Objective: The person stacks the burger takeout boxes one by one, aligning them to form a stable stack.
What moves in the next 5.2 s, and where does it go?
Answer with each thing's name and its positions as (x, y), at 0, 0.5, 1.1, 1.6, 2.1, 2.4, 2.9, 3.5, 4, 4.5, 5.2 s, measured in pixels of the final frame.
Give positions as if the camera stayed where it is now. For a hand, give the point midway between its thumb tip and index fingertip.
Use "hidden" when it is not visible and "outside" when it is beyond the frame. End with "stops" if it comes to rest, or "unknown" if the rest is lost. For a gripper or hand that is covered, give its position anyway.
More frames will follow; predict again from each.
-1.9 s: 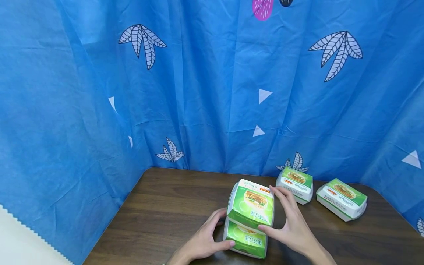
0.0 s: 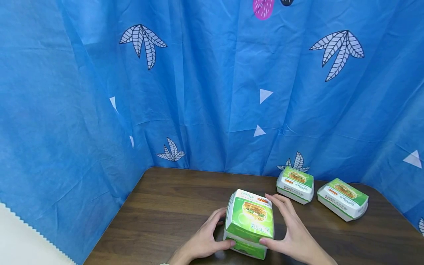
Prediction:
left hand: (233, 227) (229, 218) (238, 210) (243, 208) (242, 208) (242, 209) (240, 208) (237, 204) stops
right hand: (262, 218) (262, 217) (262, 218) (263, 217) (264, 220) (263, 223) (263, 220) (261, 213) (263, 210) (273, 188) (279, 184)

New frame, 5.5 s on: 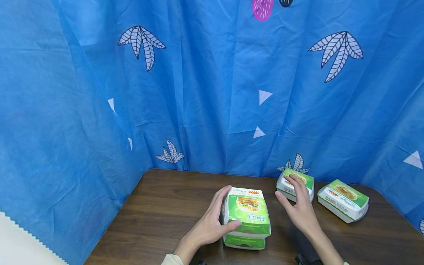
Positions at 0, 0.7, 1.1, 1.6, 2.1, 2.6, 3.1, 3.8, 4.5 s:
green and white burger box: (295, 185) (295, 185) (296, 186) (296, 185) (295, 186) (296, 186) (294, 186) (290, 186) (287, 187)
right hand: (282, 185) (285, 190) (286, 193) (287, 195) (292, 195) (295, 196) (295, 197) (293, 198) (290, 197)

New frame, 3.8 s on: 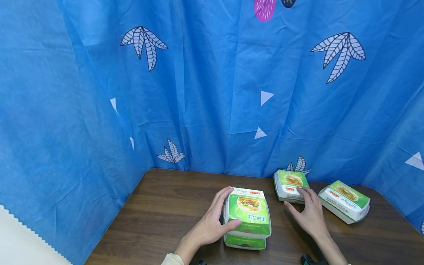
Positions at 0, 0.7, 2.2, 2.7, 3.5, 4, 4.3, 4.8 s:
green and white burger box: (291, 186) (288, 187) (280, 190) stops
right hand: (294, 198) (291, 198) (285, 201) (285, 202) (285, 202) (287, 199) stops

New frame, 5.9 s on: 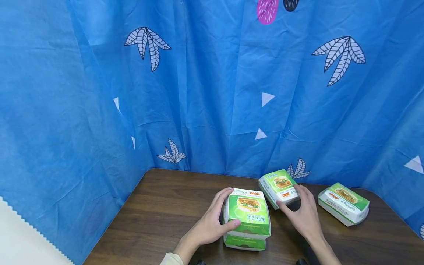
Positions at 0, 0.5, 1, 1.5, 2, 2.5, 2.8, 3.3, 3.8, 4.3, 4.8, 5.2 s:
green and white burger box: (279, 188) (279, 185) (280, 182) (280, 178) (281, 175) (280, 174) (279, 174) (276, 175) (271, 177) (265, 182) (259, 188) (256, 191)
right hand: (288, 195) (289, 192) (290, 189) (293, 185) (295, 183) (294, 182) (295, 182) (292, 183) (288, 186) (282, 190) (275, 195) (272, 198)

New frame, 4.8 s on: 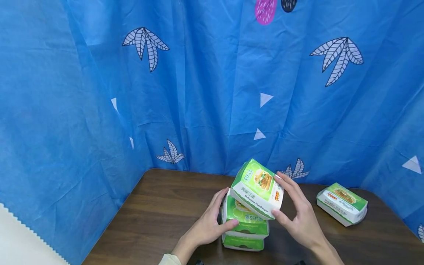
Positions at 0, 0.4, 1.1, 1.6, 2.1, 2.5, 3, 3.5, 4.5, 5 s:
green and white burger box: (245, 218) (245, 220) (245, 223) (245, 224) (245, 225) (246, 226) stops
green and white burger box: (257, 188) (254, 192) (254, 194) (252, 194) (254, 196) stops
left hand: (233, 205) (233, 205) (234, 205) (235, 206) (235, 206) (235, 206) (236, 206) (233, 204) (234, 188) (237, 186)
right hand: (274, 196) (271, 198) (269, 198) (265, 200) (266, 200) (265, 201) stops

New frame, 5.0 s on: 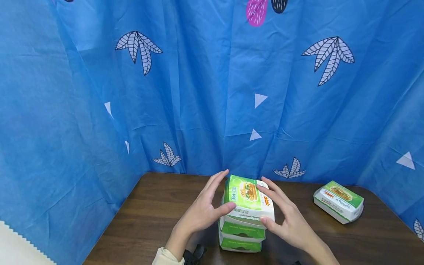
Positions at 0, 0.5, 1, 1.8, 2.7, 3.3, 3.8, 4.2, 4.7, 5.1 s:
right hand: (259, 204) (258, 204) (260, 203) (258, 200) (266, 195) (269, 194) (276, 191) (282, 187) (291, 182) (296, 179)

